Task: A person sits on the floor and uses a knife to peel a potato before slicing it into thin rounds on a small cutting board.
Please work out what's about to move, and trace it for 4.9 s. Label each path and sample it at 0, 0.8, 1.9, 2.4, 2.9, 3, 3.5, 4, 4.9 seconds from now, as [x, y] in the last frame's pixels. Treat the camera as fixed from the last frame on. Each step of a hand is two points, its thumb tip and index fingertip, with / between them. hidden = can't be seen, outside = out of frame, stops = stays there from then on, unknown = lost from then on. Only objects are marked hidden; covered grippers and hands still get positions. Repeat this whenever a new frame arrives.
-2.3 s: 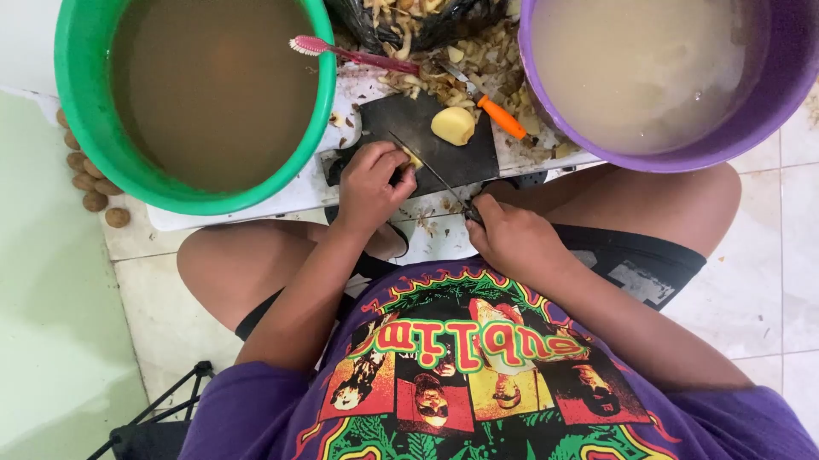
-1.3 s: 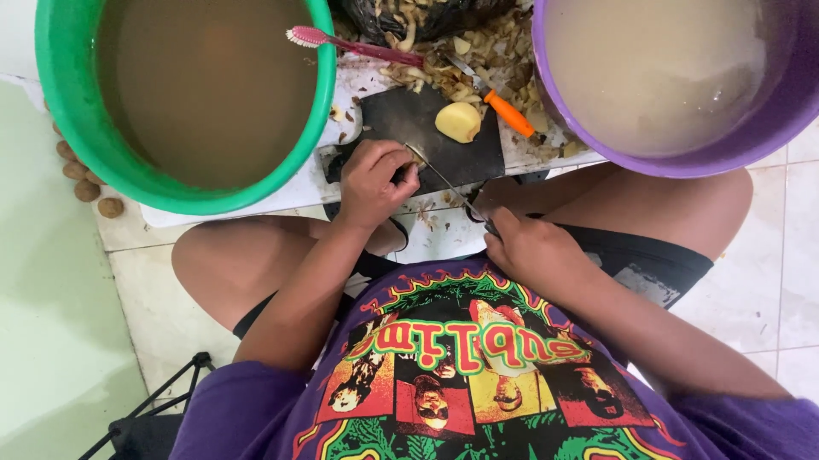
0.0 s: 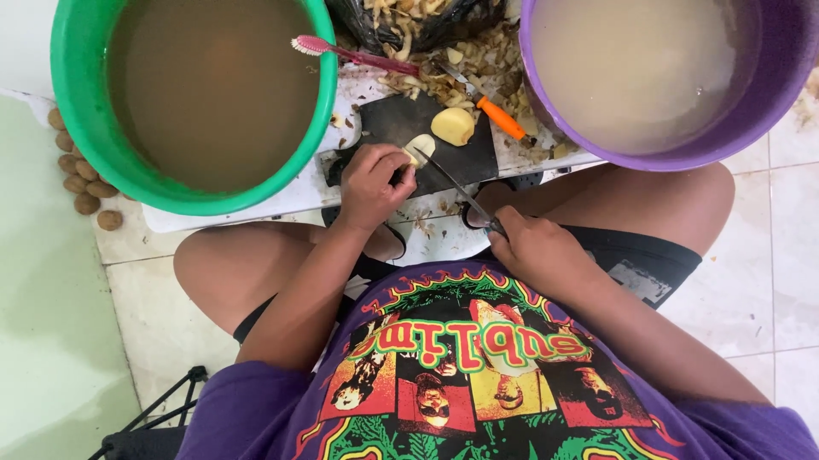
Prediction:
kitchen knife with dark handle: [463, 193] [455, 194] [458, 196] [454, 195] [443, 188] [442, 187] [437, 182] [441, 185] [460, 198]
right hand: [497, 235]/[506, 229] [489, 235]/[494, 222] [493, 243]/[507, 236] [489, 237]/[496, 225] [473, 230]/[488, 223] [470, 228]/[486, 223] [463, 222]/[479, 221] [465, 224]/[481, 224] [500, 246]/[512, 242]

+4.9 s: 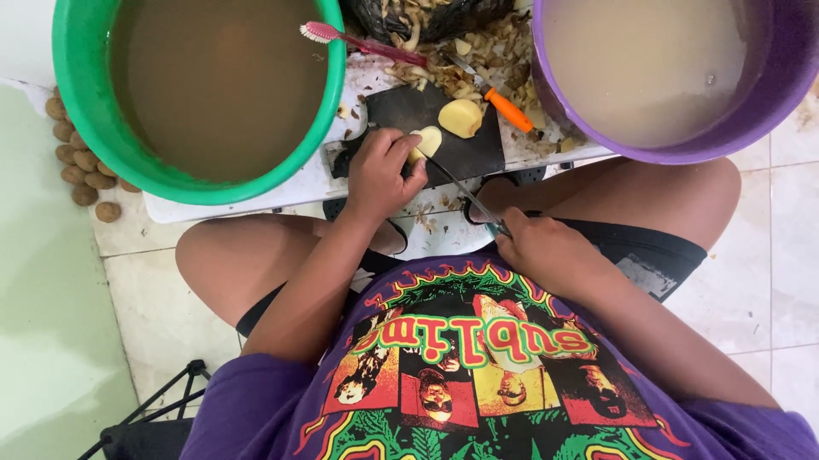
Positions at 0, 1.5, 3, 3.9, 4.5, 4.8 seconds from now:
kitchen knife with dark handle: [465, 192] [462, 189] [445, 179] stops
left hand: [423, 160]/[420, 139] [417, 157]/[411, 151] [428, 163]/[418, 141] [429, 136]/[426, 135] [433, 126]/[435, 126] [415, 130]/[415, 128]
right hand: [505, 239]/[516, 236] [496, 233]/[505, 226] [471, 218]/[486, 216] [467, 211]/[481, 210] stops

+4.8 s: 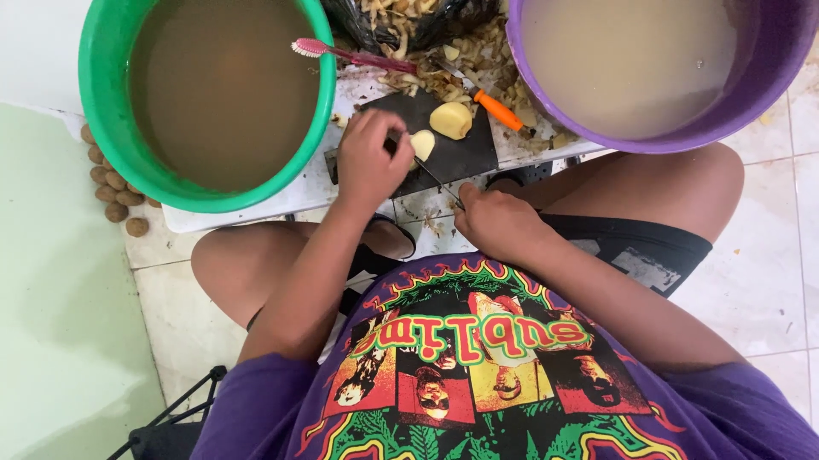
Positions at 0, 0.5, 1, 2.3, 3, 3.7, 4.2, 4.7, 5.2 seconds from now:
left hand: [402, 136]/[402, 134] [406, 165]/[406, 160] [407, 164]/[405, 158] [406, 165]/[404, 159] [407, 167]/[404, 162] [406, 165]/[404, 161] [408, 165]/[404, 150] [403, 158]/[409, 157] [415, 133]/[419, 132]
right hand: [460, 212]/[474, 210] [460, 211]/[473, 212] [459, 210]/[470, 210] [463, 214]/[473, 214] [478, 229]/[491, 228] [455, 211]/[467, 213] [466, 221]/[482, 220] [468, 215]/[488, 212] [469, 220]/[487, 213]

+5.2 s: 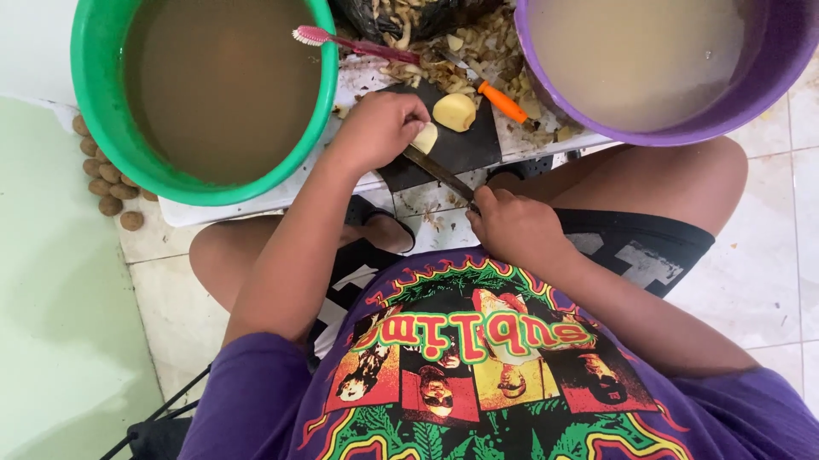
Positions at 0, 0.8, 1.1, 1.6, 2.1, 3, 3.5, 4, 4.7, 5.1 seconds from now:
left hand: [418, 126]/[423, 125] [405, 160]/[402, 154] [410, 160]/[404, 151] [413, 165]/[405, 144] [400, 169]/[401, 147] [410, 171]/[398, 165] [406, 168]/[409, 163] [403, 165]/[404, 163] stops
right hand: [473, 215]/[491, 208] [469, 214]/[480, 206] [466, 214]/[472, 203] [466, 213]/[472, 201] [465, 210]/[471, 198] [466, 211]/[471, 198] [452, 213]/[461, 205] [463, 215]/[473, 207] [472, 221]/[483, 218] [471, 219]/[483, 217]

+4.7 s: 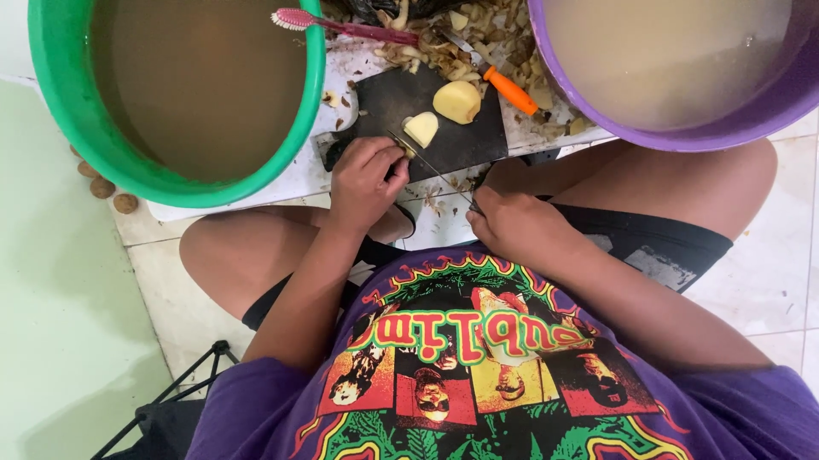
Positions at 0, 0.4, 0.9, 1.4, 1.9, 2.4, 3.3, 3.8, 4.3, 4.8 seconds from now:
kitchen knife with dark handle: [439, 175] [440, 174] [442, 176] [453, 184] [451, 183] [439, 174] [455, 181] stops
right hand: [474, 216]/[487, 211] [473, 213]/[486, 211] [472, 212]/[486, 208] [489, 221]/[500, 216] [484, 220]/[500, 215] [473, 211]/[488, 209] [500, 225]/[508, 219] [497, 226]/[508, 223] [493, 222]/[502, 220] [489, 224]/[499, 220]

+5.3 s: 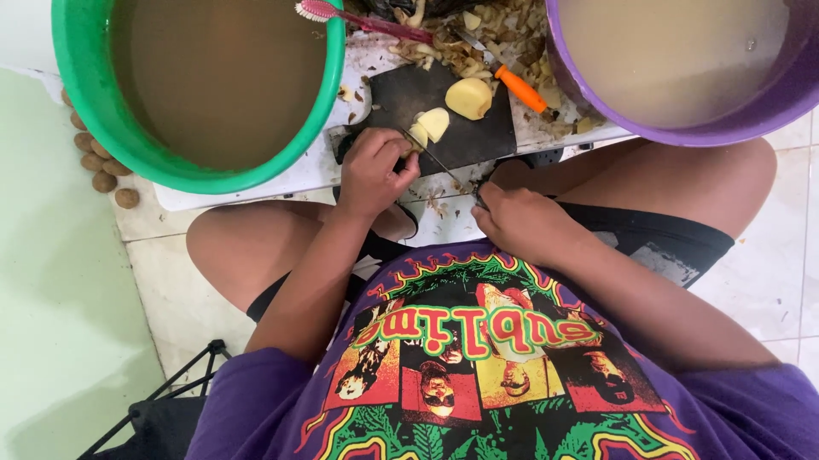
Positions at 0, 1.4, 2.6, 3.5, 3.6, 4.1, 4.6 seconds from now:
kitchen knife with dark handle: [449, 172] [467, 182] [451, 175] [461, 181] [462, 181] [454, 175] [450, 176]
right hand: [480, 211]/[493, 210] [500, 222]/[511, 219] [479, 210]/[490, 211] [501, 221]/[513, 224] [499, 219]/[512, 222] [483, 207]/[497, 212] [475, 205]/[488, 205]

